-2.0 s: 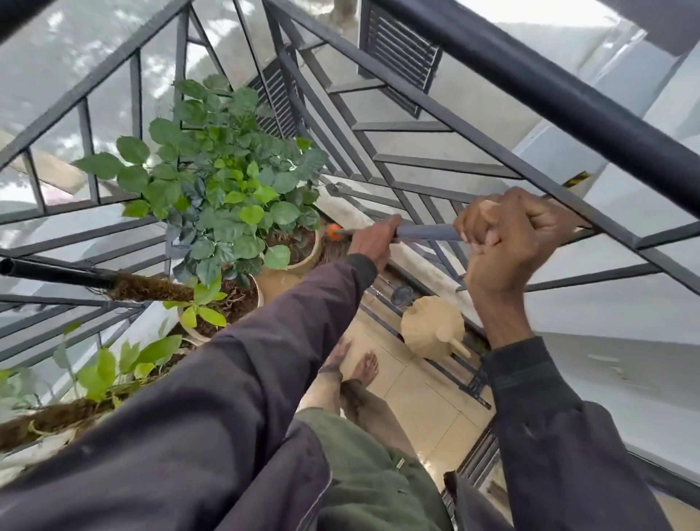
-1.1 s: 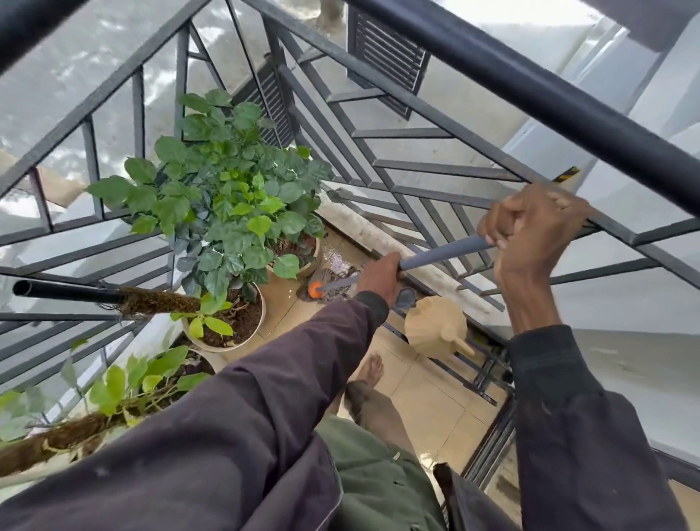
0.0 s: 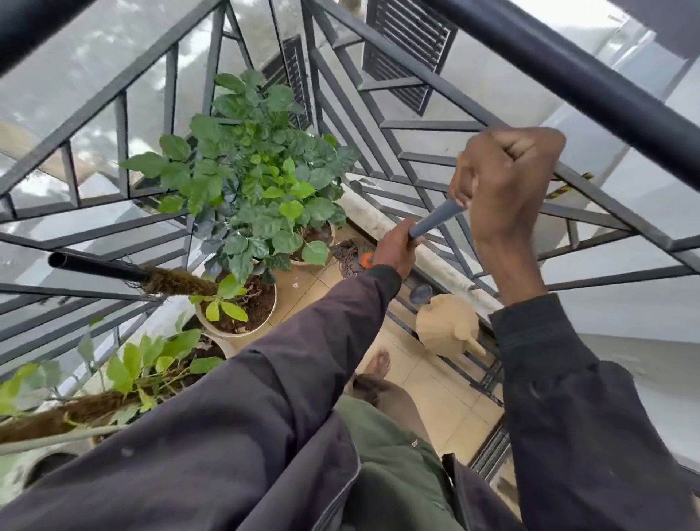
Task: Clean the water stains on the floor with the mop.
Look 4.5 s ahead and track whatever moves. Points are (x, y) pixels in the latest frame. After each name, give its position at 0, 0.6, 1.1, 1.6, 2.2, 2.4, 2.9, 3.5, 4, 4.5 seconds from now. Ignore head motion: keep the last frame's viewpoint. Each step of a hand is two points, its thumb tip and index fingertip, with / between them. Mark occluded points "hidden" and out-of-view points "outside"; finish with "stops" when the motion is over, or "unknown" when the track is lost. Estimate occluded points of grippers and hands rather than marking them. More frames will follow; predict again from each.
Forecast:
string mop with grey handle and orange connector: (421, 227) (387, 214) (368, 245) (414, 214) (408, 222) (385, 268) (350, 291) (316, 266) (311, 331) (303, 268)
left hand: (417, 240)/(414, 237) (389, 233)/(386, 234) (364, 264)/(362, 259) (395, 234)/(403, 226) (391, 240)/(396, 236) (366, 285)/(374, 276) (343, 294)/(342, 282) (314, 276)/(316, 272) (311, 334)/(315, 323) (307, 269)/(312, 261)
right hand: (463, 145)/(466, 183) (384, 119)/(396, 144) (383, 170)/(403, 189) (487, 128)/(505, 149) (459, 151)/(473, 170) (440, 211)/(461, 226) (388, 251)/(409, 279) (333, 206)/(340, 229) (345, 269)/(357, 292) (310, 221)/(310, 247)

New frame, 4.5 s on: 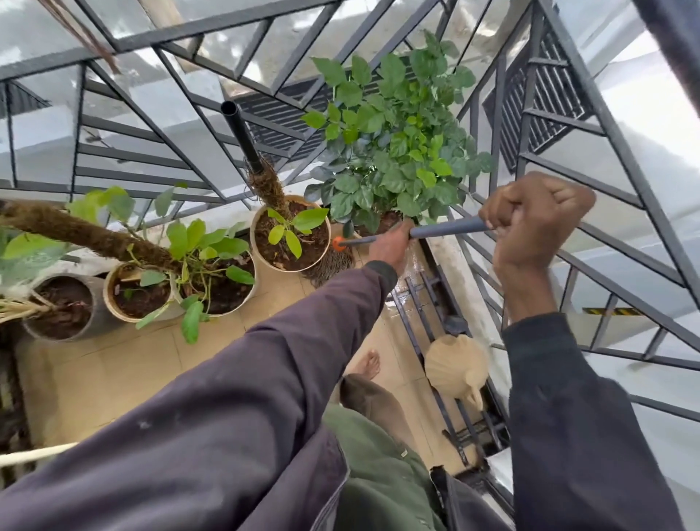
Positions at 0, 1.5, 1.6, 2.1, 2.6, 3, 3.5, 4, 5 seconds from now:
string mop with grey handle and orange connector: (420, 232) (280, 258) (280, 255) (290, 315) (282, 272) (254, 307) (243, 360) (237, 369) (85, 420)
left hand: (400, 240)/(408, 235) (285, 269)/(289, 258) (289, 265)/(293, 256) (284, 325)/(292, 303) (290, 280)/(295, 270) (265, 318)/(264, 302) (260, 346)/(262, 332) (254, 357)/(264, 335) (141, 389)/(147, 374)
right hand: (494, 188)/(496, 207) (299, 216)/(294, 241) (299, 199)/(297, 223) (335, 263)/(339, 286) (286, 227)/(283, 257) (244, 260)/(250, 289) (251, 349)/(252, 393) (248, 364)/(246, 410) outside

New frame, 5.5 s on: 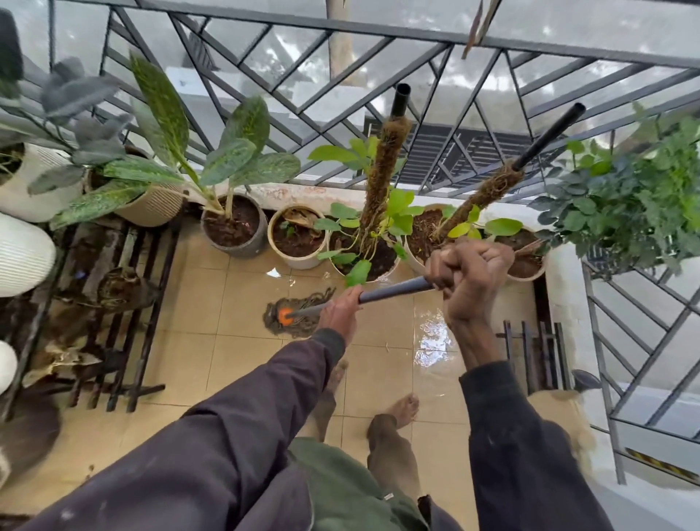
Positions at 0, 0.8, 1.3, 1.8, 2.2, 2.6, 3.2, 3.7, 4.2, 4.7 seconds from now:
string mop with grey handle and orange connector: (372, 294) (371, 262) (361, 269) (351, 294) (367, 250) (369, 245) (371, 253) (397, 222) (381, 281) (374, 260)
left hand: (348, 307)/(361, 294) (361, 275)/(371, 267) (346, 284)/(355, 277) (332, 306)/(342, 296) (356, 266)/(366, 261) (360, 263)/(362, 260) (352, 272)/(361, 261) (380, 245)/(382, 239) (361, 300)/(364, 292) (350, 278)/(363, 264)
right hand: (436, 252)/(446, 273) (418, 228)/(417, 252) (410, 213)/(417, 235) (415, 243)/(419, 272) (402, 206)/(398, 233) (422, 176)/(429, 191) (426, 180)/(437, 200) (451, 145)/(458, 164) (453, 225)/(471, 239) (436, 223)/(445, 242)

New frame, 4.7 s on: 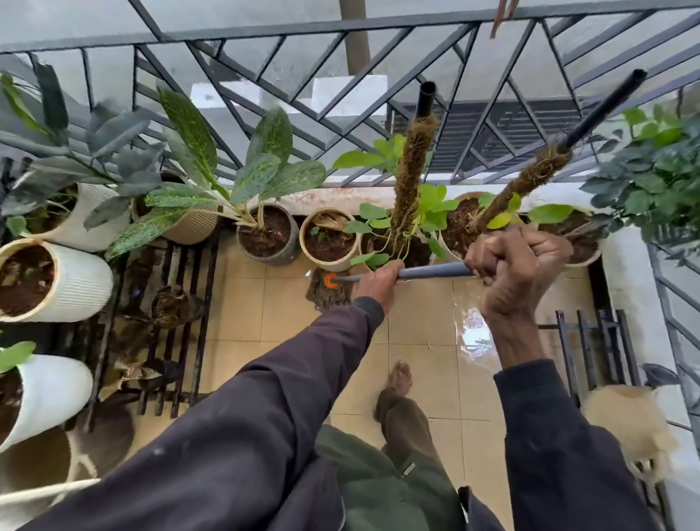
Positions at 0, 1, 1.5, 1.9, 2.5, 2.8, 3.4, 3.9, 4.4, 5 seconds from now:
string mop with grey handle and orange connector: (409, 273) (268, 249) (249, 233) (229, 267) (230, 251) (242, 246) (222, 284) (234, 214) (232, 236) (228, 218)
left hand: (385, 287)/(398, 271) (288, 260)/(299, 245) (282, 254)/(283, 244) (262, 278)/(262, 273) (261, 264)/(267, 255) (276, 257)/(278, 251) (248, 297)/(255, 288) (271, 235)/(274, 225) (265, 254)/(265, 250) (257, 241)/(260, 232)
right hand: (476, 237)/(489, 261) (258, 202)/(243, 229) (226, 175)/(206, 199) (210, 210)/(192, 230) (196, 199)/(167, 225) (206, 201)/(188, 228) (203, 217)/(189, 236) (186, 140)/(169, 160) (204, 158)/(193, 173) (195, 113)/(176, 132)

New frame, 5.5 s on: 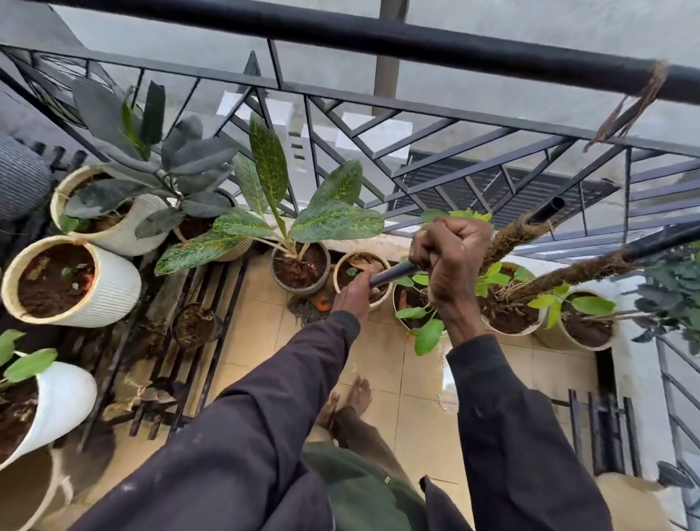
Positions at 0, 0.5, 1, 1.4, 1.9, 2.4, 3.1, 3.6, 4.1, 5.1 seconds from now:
string mop with grey handle and orange connector: (381, 278) (320, 313) (264, 279) (227, 283) (198, 242) (206, 220) (211, 313) (214, 255) (211, 215) (170, 397)
left hand: (368, 289)/(371, 278) (308, 322)/(313, 310) (277, 288)/(284, 278) (246, 297)/(253, 290) (226, 257)/(232, 248) (228, 237)/(238, 233) (230, 327)/(234, 319) (239, 273)/(245, 262) (236, 235)/(245, 230) (207, 381)/(208, 361)
right hand: (416, 233)/(424, 252) (367, 273)/(373, 288) (261, 245)/(257, 265) (228, 236)/(218, 248) (159, 181)/(154, 203) (170, 174)/(167, 191) (219, 261)/(214, 264) (209, 215)/(188, 218) (172, 164)/(177, 184) (146, 378)/(140, 407)

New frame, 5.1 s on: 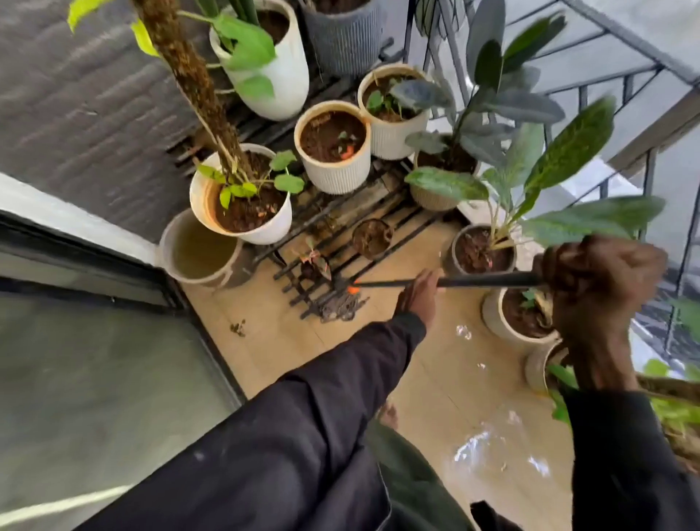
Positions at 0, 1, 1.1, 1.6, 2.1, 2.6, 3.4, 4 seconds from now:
string mop with grey handle and orange connector: (448, 281) (312, 355) (292, 342) (260, 321) (203, 300) (134, 284) (155, 360) (338, 474)
left hand: (431, 290)/(437, 276) (317, 351)/(317, 352) (289, 337)/(297, 331) (274, 330)/(288, 316) (235, 305)/(240, 293) (192, 298)/(195, 289) (232, 347)/(237, 343) (344, 421)/(352, 403)
right hand: (558, 257)/(578, 277) (356, 361)/(353, 386) (322, 355)/(320, 381) (252, 288)/(239, 316) (118, 282)/(137, 305) outside/(37, 258) outside unknown

